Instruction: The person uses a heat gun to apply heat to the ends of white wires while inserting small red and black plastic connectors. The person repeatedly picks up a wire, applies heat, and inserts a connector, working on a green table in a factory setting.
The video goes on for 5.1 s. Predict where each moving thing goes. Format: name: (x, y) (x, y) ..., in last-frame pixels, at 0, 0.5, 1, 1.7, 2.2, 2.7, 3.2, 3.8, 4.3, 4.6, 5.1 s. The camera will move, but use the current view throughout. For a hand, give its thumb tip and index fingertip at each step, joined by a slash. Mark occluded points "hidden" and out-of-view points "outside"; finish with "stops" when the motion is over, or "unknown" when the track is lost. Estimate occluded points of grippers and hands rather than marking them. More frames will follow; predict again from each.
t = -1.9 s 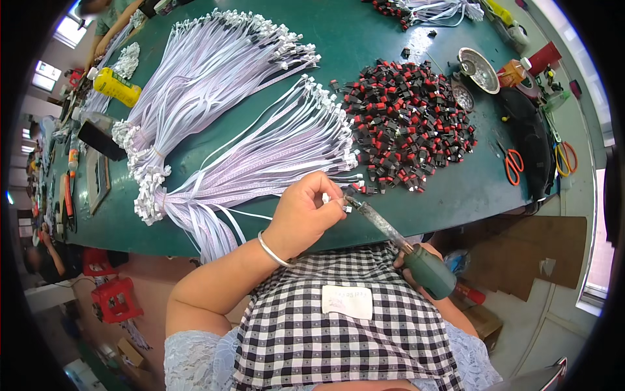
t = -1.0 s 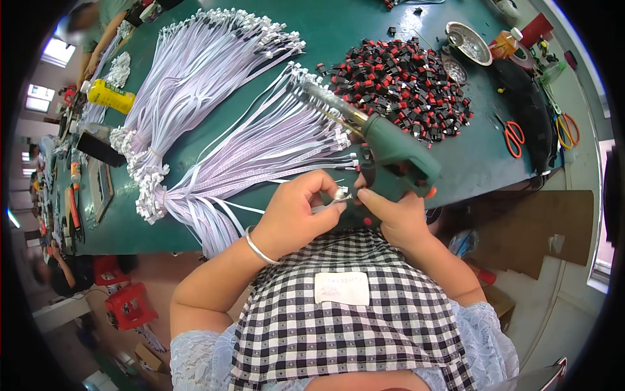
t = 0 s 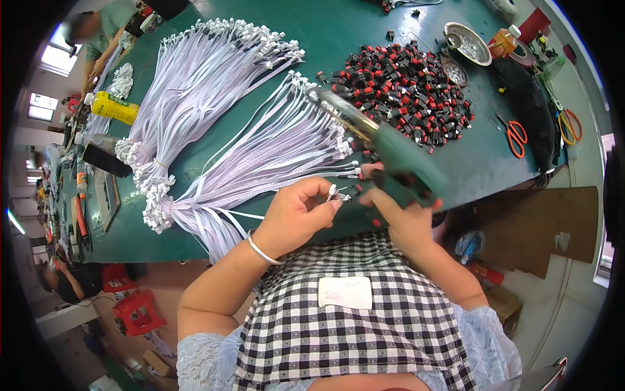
green soldering gun: (396, 154) (438, 249) (435, 247) (376, 144) (394, 148) (392, 160) (389, 159) (387, 148) (389, 178) (388, 199) (423, 217)
white ribbon wire with plug: (330, 194) (320, 179) (322, 181) (322, 198) (332, 195) (328, 195) (327, 195) (337, 193) (337, 194) stops
red and black switch connector: (356, 190) (342, 173) (343, 173) (349, 199) (355, 196) (351, 197) (349, 195) (351, 194) (356, 197) (355, 202) (350, 194)
left hand: (336, 207)/(336, 202) (330, 187)/(329, 186) (333, 188)/(329, 188) (334, 209)/(333, 207) (333, 211)/(329, 198) (334, 208)/(333, 196) (337, 205)/(334, 198) (334, 201)/(333, 195) (340, 203)/(338, 201) (341, 206)/(338, 207) (339, 205)/(332, 204)
right hand: (371, 199)/(375, 178) (414, 254)/(415, 239) (414, 253)/(413, 233) (356, 196)/(356, 177) (359, 194)/(364, 181) (355, 201)/(359, 189) (352, 197)/(357, 190) (359, 196)/(359, 181) (359, 207)/(355, 188) (363, 208)/(360, 187) (392, 215)/(389, 194)

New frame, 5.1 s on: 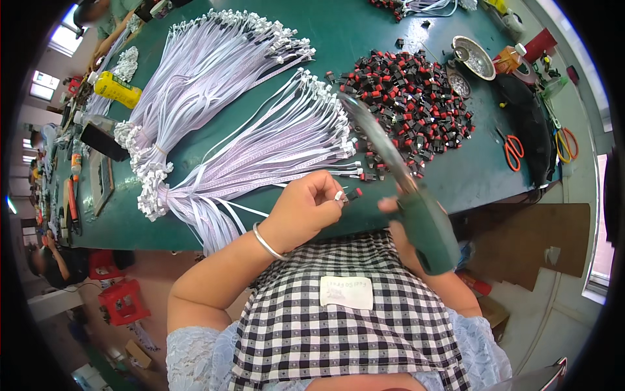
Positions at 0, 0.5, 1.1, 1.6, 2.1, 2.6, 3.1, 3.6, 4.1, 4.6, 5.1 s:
green soldering gun: (423, 221) (426, 262) (420, 259) (395, 165) (399, 171) (393, 175) (400, 167) (499, 197) (400, 185) (486, 183) (429, 191)
white ribbon wire with plug: (338, 196) (341, 186) (341, 184) (345, 204) (331, 203) (336, 199) (346, 202) (324, 219) (268, 257) hidden hidden
red and black switch connector: (353, 194) (357, 182) (356, 180) (359, 202) (363, 209) (358, 209) (367, 212) (345, 242) hidden hidden hidden
white ribbon wire with plug: hidden (350, 195) (350, 195) (350, 195) (350, 195) (350, 195) (350, 195) (350, 195) (350, 195) (345, 196) (346, 214)
red and black switch connector: hidden hidden hidden hidden hidden hidden hidden hidden hidden (428, 201) (382, 216)
left hand: (342, 203)/(335, 201) (344, 194)/(338, 194) (341, 192)/(337, 192) (345, 211)/(340, 209) (340, 219)/(337, 201) (344, 214)/(341, 196) (338, 209)/(348, 186) (314, 229)/(327, 201) (261, 265)/(271, 248) (323, 196)/(327, 186) (319, 221)/(321, 207)
right hand: (392, 217)/(391, 196) (402, 260)/(405, 254) (397, 256)/(399, 242) (366, 209)/(371, 181) (368, 206)/(371, 189) (364, 212)/(366, 197) (379, 198)/(374, 193) (463, 198)/(468, 182) (431, 181)/(423, 168) (438, 207)/(457, 177) (385, 228)/(399, 186)

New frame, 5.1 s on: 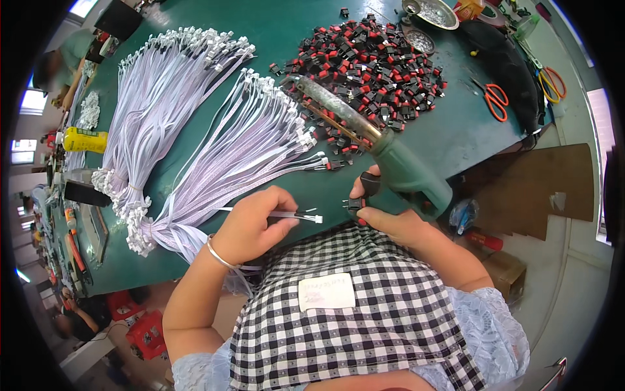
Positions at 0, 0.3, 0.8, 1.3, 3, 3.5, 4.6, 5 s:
green soldering gun: (402, 166) (389, 146) (375, 144) (355, 146) (368, 194) (373, 176) (353, 168) (366, 202)
white ribbon wire with plug: (307, 217) (304, 219) (299, 225) (300, 229) (297, 243) (302, 235) (294, 224) (288, 231)
red and black switch connector: (355, 204) (349, 194) (342, 205) (324, 210) (325, 219) (330, 212) (323, 212) (323, 216)
left hand: (293, 223)/(292, 209) (294, 222)/(299, 211) (293, 223)/(299, 220) (304, 223)/(307, 221) (303, 242)/(304, 225) (297, 231)/(298, 222) (303, 225)/(302, 226) (300, 238)/(297, 232)
right hand: (362, 216)/(367, 168) (358, 198)/(361, 159) (346, 190)/(353, 164) (332, 204)/(327, 174) (332, 227)/(320, 199) (335, 218)/(326, 194) (328, 218)/(318, 202) (329, 217)/(328, 185)

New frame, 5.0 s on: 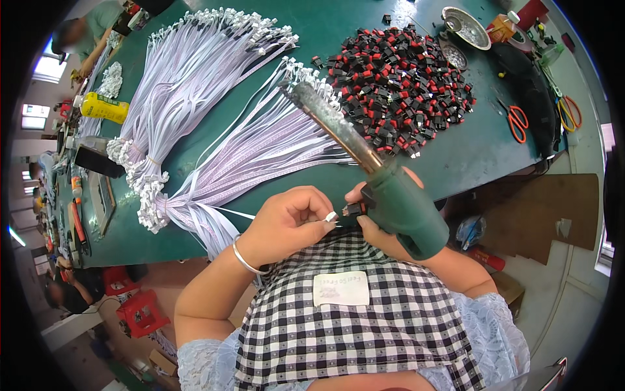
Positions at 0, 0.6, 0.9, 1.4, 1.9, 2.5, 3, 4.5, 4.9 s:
green soldering gun: (398, 200) (384, 168) (377, 173) (386, 170) (430, 243) (427, 240) (442, 227) (434, 240) (427, 239)
white ribbon wire with plug: (330, 217) (326, 211) (325, 210) (324, 203) (317, 173) stops
red and black switch connector: (355, 209) (351, 204) (348, 206) (348, 200) (339, 169) (337, 168) (338, 172) (338, 167) (337, 167)
left hand: (329, 229)/(327, 223) (330, 220)/(325, 212) (331, 217)/(327, 212) (333, 208)/(328, 207) (330, 177)/(324, 179) (329, 175)/(323, 178) (330, 181)/(322, 183) (329, 174)/(320, 176) (329, 176)/(319, 175)
right hand: (359, 212)/(365, 180) (352, 213)/(354, 179) (353, 212)/(355, 184) (360, 206)/(361, 187) (409, 241)/(409, 236) (405, 241)/(406, 232) (415, 221)/(411, 207) (410, 240)/(411, 233) (406, 244)/(404, 232)

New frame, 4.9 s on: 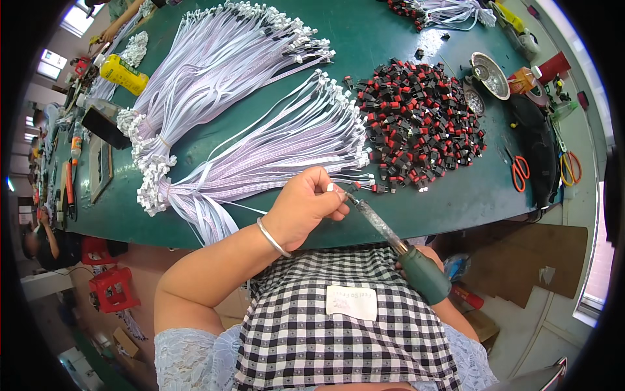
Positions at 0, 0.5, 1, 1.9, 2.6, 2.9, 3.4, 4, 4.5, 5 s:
green soldering gun: (419, 269) (404, 172) (399, 160) (399, 169) (393, 170) (396, 168) (393, 210) (429, 236) (421, 273) (418, 270)
white ribbon wire with plug: (330, 188) (335, 210) (338, 214) (335, 210) (334, 210) (332, 199) (338, 211) (338, 203) (341, 193) (341, 191)
red and black switch connector: (352, 188) (360, 212) (361, 212) (357, 214) (357, 217) (356, 210) (359, 217) (354, 203) (356, 192) (355, 190)
left hand: (342, 194)/(333, 192) (346, 216)/(338, 212) (335, 226)/(334, 199) (339, 220)/(342, 191) (342, 214)/(339, 192) (343, 211)/(339, 205) (347, 218)/(337, 219) (342, 210)/(335, 212) (344, 200)/(341, 201) (344, 198)/(339, 200)
right hand: (398, 270)/(398, 259) (379, 210)/(382, 186) (366, 203)/(368, 196) (364, 211)/(368, 197) (368, 207)/(366, 199) (363, 215)/(367, 198) (365, 223)/(364, 199) (390, 239)/(397, 214) (410, 263)/(399, 261) (399, 268)/(402, 259)

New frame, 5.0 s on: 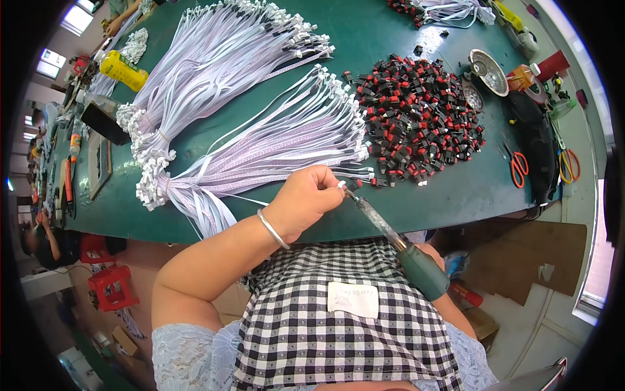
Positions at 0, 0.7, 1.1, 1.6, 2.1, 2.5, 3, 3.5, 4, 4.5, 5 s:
green soldering gun: (418, 266) (406, 166) (405, 177) (403, 186) (454, 149) (376, 178) (493, 116) (467, 201) (439, 199) (429, 187) (424, 182)
white ribbon wire with plug: (341, 185) (337, 201) (340, 209) (343, 211) (338, 234) (286, 225) (324, 248) stops
red and black switch connector: (354, 184) (363, 207) (361, 214) (361, 217) (356, 241) (339, 253) (345, 245) hidden hidden hidden hidden
white ribbon wire with plug: hidden hidden hidden hidden hidden hidden (361, 176) (364, 195) (361, 213) stops
red and black switch connector: hidden hidden hidden hidden hidden hidden (458, 136) (411, 225) (389, 222) (383, 221) (379, 219)
left hand: (343, 192)/(339, 194) (340, 214)/(339, 204) (337, 222)/(338, 200) (349, 219)/(351, 199) (342, 242)/(346, 226) (342, 264)/(353, 248) (345, 185)/(347, 178) (344, 196)/(349, 192) (357, 223)/(361, 213) (352, 215)/(358, 217) (358, 223)/(356, 221)
right hand: (399, 264)/(401, 255) (370, 205)/(373, 194) (366, 213)/(369, 207) (365, 217)/(369, 206) (448, 164)/(462, 143) (405, 165)/(395, 155) (458, 143)/(462, 122) (412, 235)/(436, 193) (386, 231)/(408, 191) (384, 223)/(399, 192) (380, 221)/(393, 193)

